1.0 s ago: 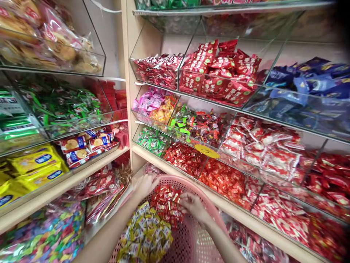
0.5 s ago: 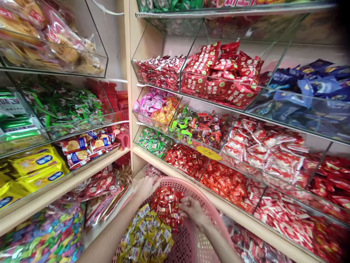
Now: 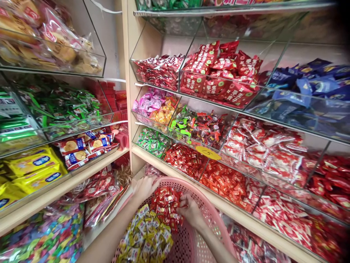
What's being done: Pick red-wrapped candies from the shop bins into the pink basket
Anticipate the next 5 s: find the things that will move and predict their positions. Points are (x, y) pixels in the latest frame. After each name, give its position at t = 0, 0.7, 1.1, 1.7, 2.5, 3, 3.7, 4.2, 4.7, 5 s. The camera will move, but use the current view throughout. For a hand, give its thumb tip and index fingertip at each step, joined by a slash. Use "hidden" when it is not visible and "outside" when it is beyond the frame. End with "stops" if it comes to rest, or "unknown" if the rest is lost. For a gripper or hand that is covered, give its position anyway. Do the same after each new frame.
pink perforated plastic basket: (172, 224) (172, 222) (172, 224) (172, 224) (172, 225) (171, 224) (172, 223) (170, 214) (169, 212) (173, 222)
red-wrapped candy: hidden hidden hidden hidden (182, 182) (178, 190) hidden hidden hidden hidden
right hand: (178, 209)/(182, 201) (188, 171)/(186, 173) (193, 171)/(191, 174) unknown

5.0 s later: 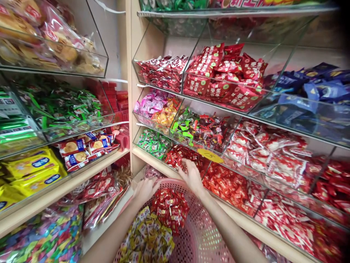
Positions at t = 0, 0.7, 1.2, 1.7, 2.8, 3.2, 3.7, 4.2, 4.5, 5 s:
red-wrapped candy: (181, 165) (174, 192) hidden hidden hidden hidden hidden hidden hidden hidden
red-wrapped candy: hidden hidden hidden hidden (174, 157) (181, 158) (171, 194) (171, 192) hidden hidden
right hand: (181, 168)/(180, 161) (177, 194)/(172, 189) (175, 166)/(175, 163) (168, 158)/(170, 155) (172, 155)/(171, 156) (181, 155)/(180, 155) (173, 199)/(167, 188) (172, 195)/(167, 185) (175, 161)/(174, 155) (174, 160)/(172, 155)

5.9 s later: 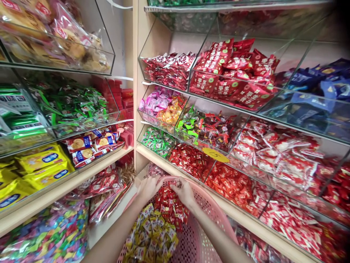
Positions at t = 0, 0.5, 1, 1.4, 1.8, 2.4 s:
pink perforated plastic basket: (177, 224) (177, 223) (176, 215) (175, 219) (176, 222) (178, 226)
red-wrapped candy: hidden hidden hidden hidden (181, 154) (191, 207)
right hand: (171, 184)/(174, 185) (176, 183)/(179, 184) (180, 157)/(181, 158) (176, 156)/(178, 158) (180, 153)/(180, 156) (188, 203)/(188, 204)

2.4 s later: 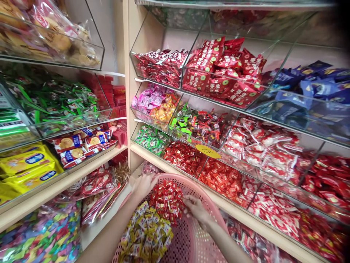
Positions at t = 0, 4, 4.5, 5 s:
left hand: (159, 177)/(156, 178) (169, 171)/(163, 177) (170, 177)/(159, 178) (166, 177)/(156, 179)

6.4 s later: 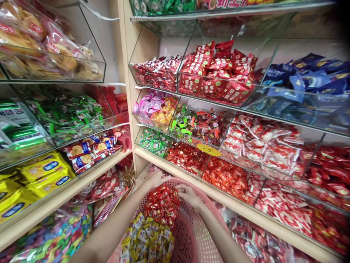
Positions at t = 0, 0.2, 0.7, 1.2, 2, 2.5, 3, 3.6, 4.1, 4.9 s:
pink perforated plastic basket: (171, 224) (172, 224) (172, 224) (172, 224) (172, 219) (173, 220) (173, 221) (173, 220) (178, 211) (175, 211)
red-wrapped candy: hidden hidden hidden hidden hidden (183, 165) (175, 186) (172, 187) hidden hidden
right hand: (176, 194)/(175, 190) (176, 196)/(175, 192) (173, 196)/(174, 194) (175, 197)/(175, 194) (185, 164)/(189, 164) (179, 166)/(181, 167) (175, 189)/(174, 186) (173, 189)/(171, 186) (172, 188)/(171, 186) (193, 168)/(190, 166)

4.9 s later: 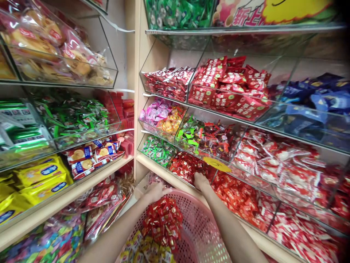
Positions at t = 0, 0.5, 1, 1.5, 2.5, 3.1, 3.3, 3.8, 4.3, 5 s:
pink perforated plastic basket: (176, 230) (175, 235) (175, 230) (175, 232) (176, 238) (175, 233) (175, 234) (176, 233) (176, 231) (178, 226)
right hand: (197, 180)/(194, 179) (196, 177)/(193, 176) (178, 197)/(179, 197) (179, 201)/(181, 198) (177, 203)/(178, 197) (175, 200)/(174, 193) (174, 200)/(174, 193) (176, 200)/(174, 192) (173, 202)/(173, 195) (178, 192)/(174, 188)

